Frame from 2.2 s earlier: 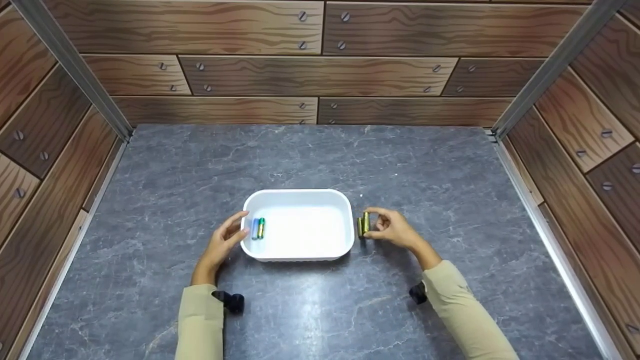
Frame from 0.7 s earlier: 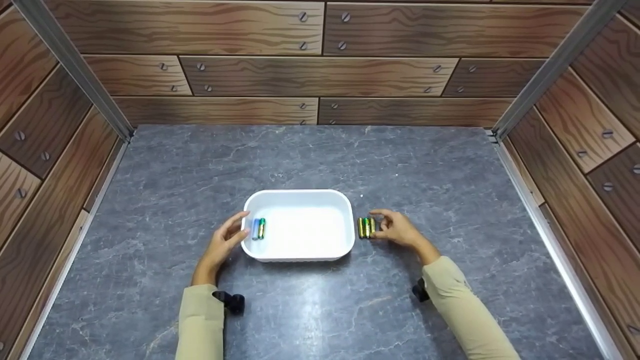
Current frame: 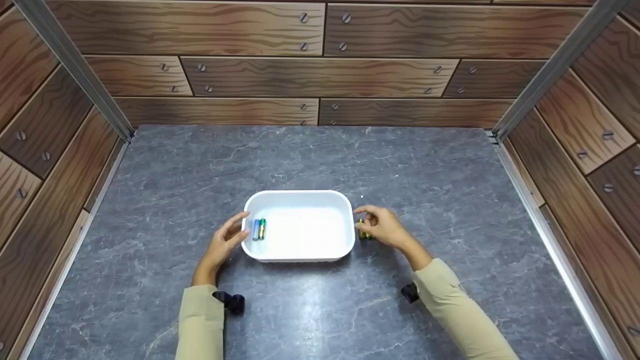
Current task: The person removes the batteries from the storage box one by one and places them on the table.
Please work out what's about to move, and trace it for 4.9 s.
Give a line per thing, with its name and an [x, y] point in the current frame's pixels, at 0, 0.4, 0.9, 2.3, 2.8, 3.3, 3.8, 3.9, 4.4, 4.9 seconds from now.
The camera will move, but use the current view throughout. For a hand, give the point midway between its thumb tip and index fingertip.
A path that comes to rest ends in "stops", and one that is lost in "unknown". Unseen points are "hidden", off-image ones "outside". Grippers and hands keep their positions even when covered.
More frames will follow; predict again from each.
right hand: [363, 224] [351, 226] [332, 230] [288, 235] [280, 233] stops

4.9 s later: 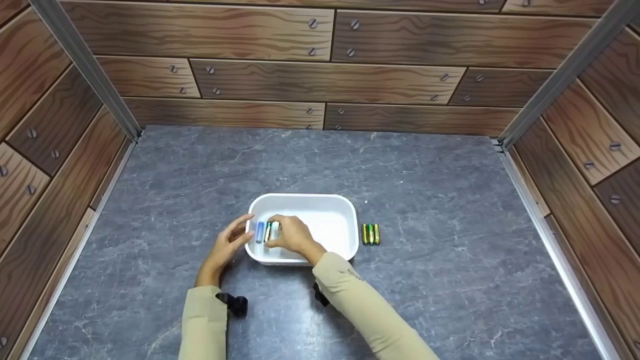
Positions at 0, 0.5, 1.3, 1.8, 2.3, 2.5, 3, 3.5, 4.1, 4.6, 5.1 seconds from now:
green and gold battery: [268, 232] [272, 230] [291, 225] [306, 224] [320, 225] [325, 227] [340, 227] [354, 229] [366, 230] [377, 231] [382, 233]
right hand: [278, 237] [282, 235] [300, 230] [314, 229] [327, 231] [332, 232] [347, 233] [361, 234] [373, 235] [384, 236] [389, 239]

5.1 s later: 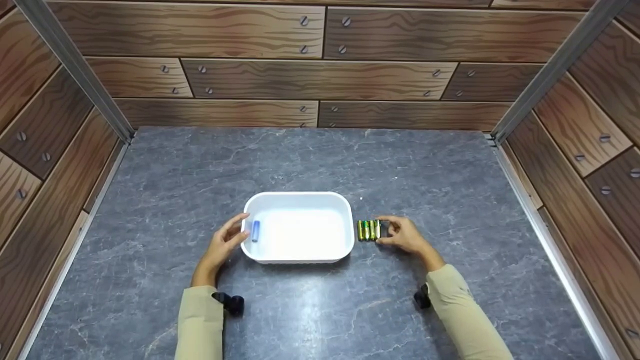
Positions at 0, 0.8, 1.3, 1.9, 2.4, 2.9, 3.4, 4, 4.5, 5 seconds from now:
right hand: [384, 235] [383, 232] [367, 226] [334, 231] [307, 238] [285, 235] [270, 236] [263, 234] stops

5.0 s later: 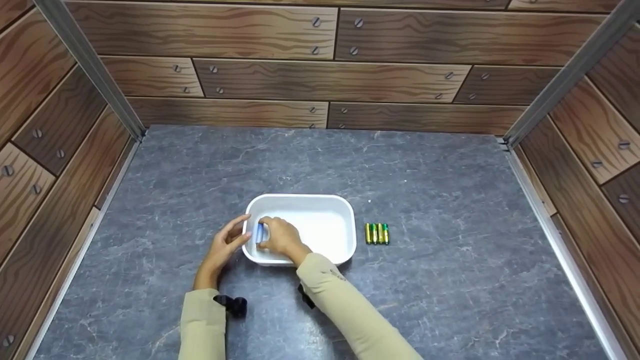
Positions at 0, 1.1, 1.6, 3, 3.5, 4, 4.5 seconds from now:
blue battery: [260, 233] [276, 230] [288, 227] [330, 220] [344, 221] [357, 222] [361, 227]
right hand: [272, 239] [285, 235] [297, 233] [336, 227] [350, 226] [363, 227] [367, 232]

